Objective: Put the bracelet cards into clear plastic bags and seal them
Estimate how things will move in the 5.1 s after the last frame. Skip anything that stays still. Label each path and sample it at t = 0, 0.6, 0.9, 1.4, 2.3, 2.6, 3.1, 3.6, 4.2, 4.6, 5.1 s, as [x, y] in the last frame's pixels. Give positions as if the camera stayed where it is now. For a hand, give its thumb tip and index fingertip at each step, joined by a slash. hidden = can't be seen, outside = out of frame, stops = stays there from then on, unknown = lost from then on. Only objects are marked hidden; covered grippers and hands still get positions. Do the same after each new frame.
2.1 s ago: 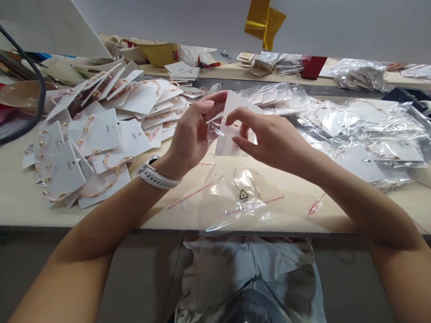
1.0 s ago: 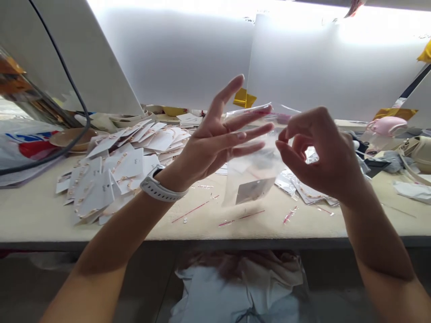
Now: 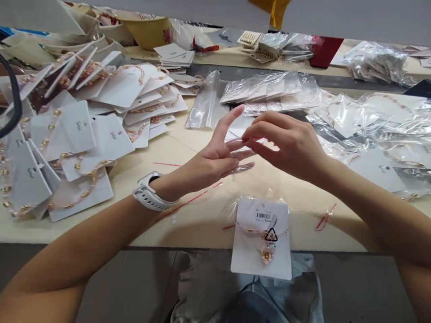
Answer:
white card with pink flower bracelet: [262, 239] [262, 239] [262, 239] [268, 213] [267, 209] [260, 194] [309, 173] [279, 205] [270, 189] stops
clear plastic bag: [259, 211] [259, 210] [259, 209] [259, 186] [258, 181] [252, 167] hidden [274, 165] [263, 162] stops
left hand: [248, 162]/[242, 106] [249, 160]/[250, 113] [247, 156]/[249, 111] [233, 144]/[233, 106] [226, 118]/[240, 113] [220, 97]/[227, 86] unknown
right hand: [250, 138]/[245, 142] [261, 123]/[259, 131] [262, 120]/[260, 127] [346, 38]/[326, 69] [264, 129]/[260, 133] [271, 130]/[275, 132] unknown

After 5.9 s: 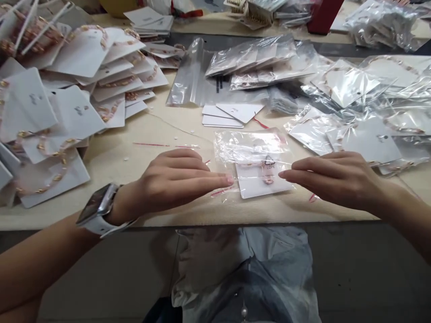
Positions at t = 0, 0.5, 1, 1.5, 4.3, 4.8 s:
left hand: [221, 185]/[234, 187] [212, 201]/[243, 197] [213, 203]/[236, 207] unknown
right hand: [300, 177]/[281, 181] [293, 189]/[281, 193] [290, 191]/[278, 195] [301, 182]/[292, 176] [215, 101]/[225, 105] unknown

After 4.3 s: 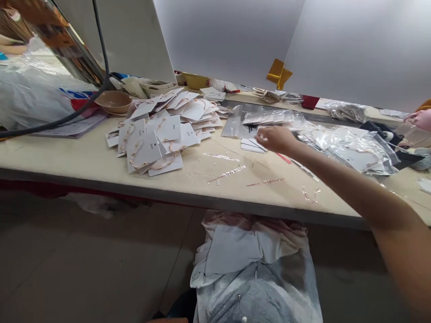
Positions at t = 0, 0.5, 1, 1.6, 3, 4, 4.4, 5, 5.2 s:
white card with pink and gold bracelet: [165, 128] [165, 128] [168, 148] [231, 146] [264, 183] [261, 187] [255, 168] [287, 148] [302, 131]
clear plastic bag: hidden hidden hidden hidden hidden [284, 134] [290, 139] [278, 156] [275, 157]
bunch of white bracelet cards: [168, 145] [168, 145] [170, 152] [231, 152] [237, 142] stops

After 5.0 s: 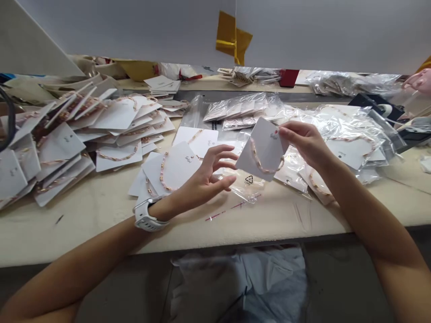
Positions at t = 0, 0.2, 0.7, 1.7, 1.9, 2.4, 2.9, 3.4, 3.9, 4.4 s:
white card with pink and gold bracelet: [263, 150] [281, 122] [296, 112] [262, 127] [261, 130] [258, 129] [277, 151] [266, 145] [245, 138] [248, 139]
clear plastic bag: [244, 175] [246, 168] [243, 168] [229, 201] [230, 204] [233, 202] [236, 201] [240, 204] [233, 198] [250, 204]
left hand: [236, 179]/[234, 153] [244, 151]/[243, 139] [259, 138]/[258, 122] [235, 152]/[231, 147] [236, 157]/[237, 149] [235, 167]/[240, 144] [234, 167]/[242, 138] [242, 175]/[250, 147] [233, 150]/[233, 143] [233, 151]/[229, 146]
right hand: [278, 130]/[275, 135] [300, 111]/[297, 117] [321, 101]/[313, 110] [285, 122]/[283, 105] [282, 125]/[280, 108] [281, 135]/[275, 123] [298, 144]/[287, 138] [277, 140]/[278, 142] [261, 156]/[259, 153] [253, 166]/[256, 168]

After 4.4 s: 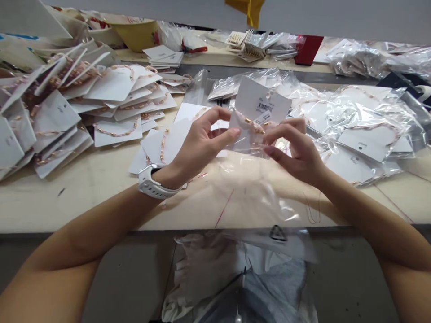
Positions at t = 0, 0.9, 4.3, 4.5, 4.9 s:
white card with pink and gold bracelet: [259, 115] hidden [308, 235] [270, 220] [270, 218]
clear plastic bag: [256, 188] [240, 226] [358, 136] [275, 179] [266, 185]
left hand: [241, 129]/[236, 124] [238, 144]/[232, 145] unknown
right hand: [263, 147]/[266, 149] [250, 171]/[249, 174] unknown

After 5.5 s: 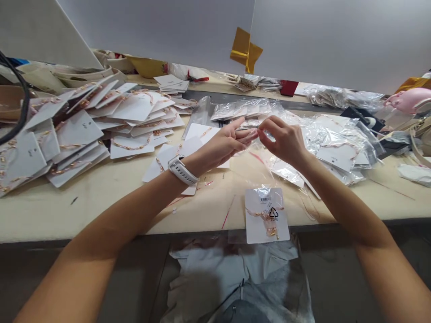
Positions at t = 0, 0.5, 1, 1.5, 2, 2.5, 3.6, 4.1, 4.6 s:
white card with pink and gold bracelet: [266, 215] [269, 214] [266, 208] [264, 197] [271, 178] [279, 195] [263, 196] stops
clear plastic bag: [260, 188] [264, 188] [263, 186] [260, 175] [276, 145] [279, 167] [260, 180] stops
left hand: [248, 152]/[245, 118] [247, 150]/[249, 122] [247, 139]/[251, 130] [240, 129]/[241, 123] [266, 147]/[270, 144] [262, 144]/[268, 144] [261, 189]/[263, 178] [261, 192]/[264, 176] [257, 214]/[268, 193]
right hand: [260, 131]/[259, 136] [364, 100]/[370, 109] [298, 136]/[299, 129] [275, 153]/[278, 157] [317, 142]/[301, 124] [315, 134]/[303, 123] [260, 151]/[259, 144] [265, 146]/[263, 142] [270, 144]/[266, 141]

